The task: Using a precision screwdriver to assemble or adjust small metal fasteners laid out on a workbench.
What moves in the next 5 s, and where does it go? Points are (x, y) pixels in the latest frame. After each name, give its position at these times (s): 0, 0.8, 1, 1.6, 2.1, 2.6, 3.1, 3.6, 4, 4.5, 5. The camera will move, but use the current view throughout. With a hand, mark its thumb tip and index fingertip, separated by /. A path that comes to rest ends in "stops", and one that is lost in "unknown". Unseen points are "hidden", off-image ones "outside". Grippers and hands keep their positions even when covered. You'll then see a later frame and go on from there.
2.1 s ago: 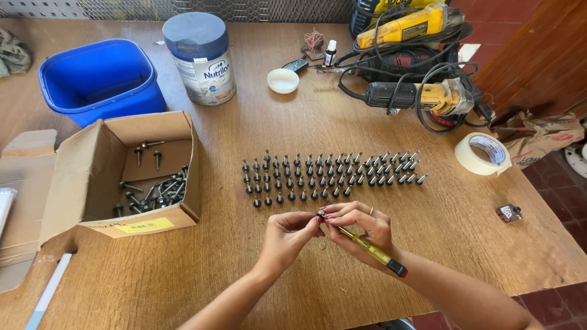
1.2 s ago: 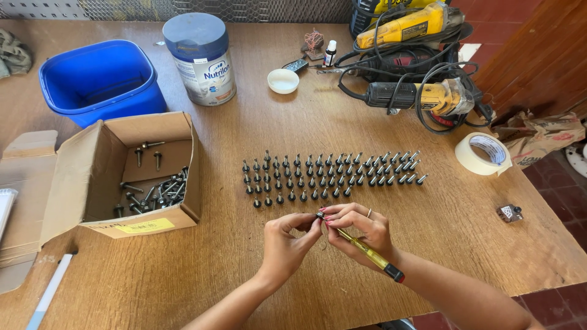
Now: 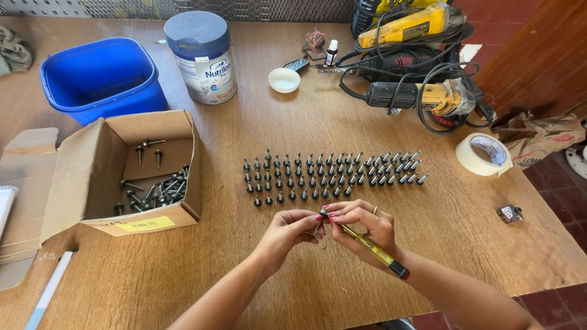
yellow precision screwdriver: (373, 248) (372, 248) (372, 249) (371, 250) (369, 250) (368, 250) (374, 248) (371, 249) (370, 249) (371, 250) (381, 214)
right hand: (328, 222)/(334, 224) (327, 225)/(331, 223) (327, 226)/(332, 225) (326, 227)/(331, 226) (325, 227)/(329, 225) (324, 229)/(326, 224) (328, 224)/(332, 223) (326, 226)/(330, 224) (325, 227)/(329, 224) (327, 224)/(333, 225) (341, 209)/(344, 202)

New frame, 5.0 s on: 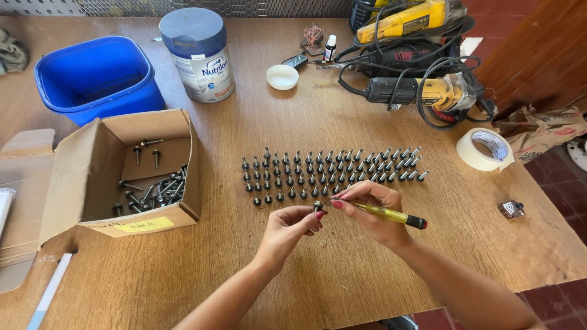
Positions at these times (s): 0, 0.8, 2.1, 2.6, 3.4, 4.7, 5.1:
yellow precision screwdriver: (381, 212) (373, 225) (378, 224) (381, 222) (392, 198) (381, 227) (379, 226)
left hand: (320, 215)/(323, 214) (325, 217)/(326, 213) (332, 224)/(331, 219) (330, 221)/(333, 219) (318, 213)/(330, 216) stops
right hand: (339, 207)/(343, 200) (328, 216)/(333, 215) (331, 217)/(336, 216) (334, 218)/(338, 217) (361, 193)/(347, 206) (337, 215)/(343, 212) (336, 219)/(341, 211)

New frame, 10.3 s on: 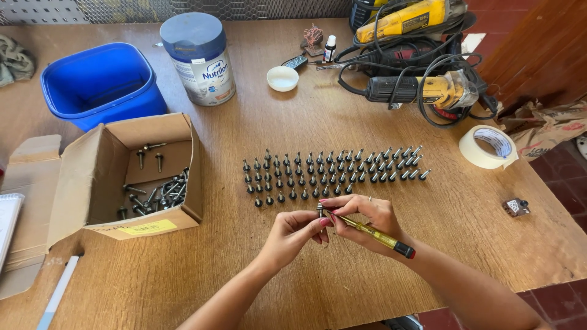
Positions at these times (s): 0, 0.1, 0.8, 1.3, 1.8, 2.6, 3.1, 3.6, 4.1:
yellow precision screwdriver: (375, 234) (374, 234) (374, 234) (375, 234) (373, 237) (379, 225) (375, 226) (362, 231) (379, 210)
left hand: (326, 220)/(329, 224) (326, 219)/(330, 224) (327, 222)/(325, 222) (325, 219)/(333, 224) (328, 223)/(326, 223) (320, 220)/(330, 228) (323, 220)/(331, 214) (325, 221)/(324, 213) (321, 212)/(330, 211)
right hand: (332, 217)/(336, 217) (331, 216)/(336, 216) (332, 216)/(335, 215) (332, 216)/(336, 215) (331, 217)/(335, 219) (335, 221)/(336, 216) (343, 201)/(331, 190) (327, 223)/(329, 202) (340, 202)/(348, 189)

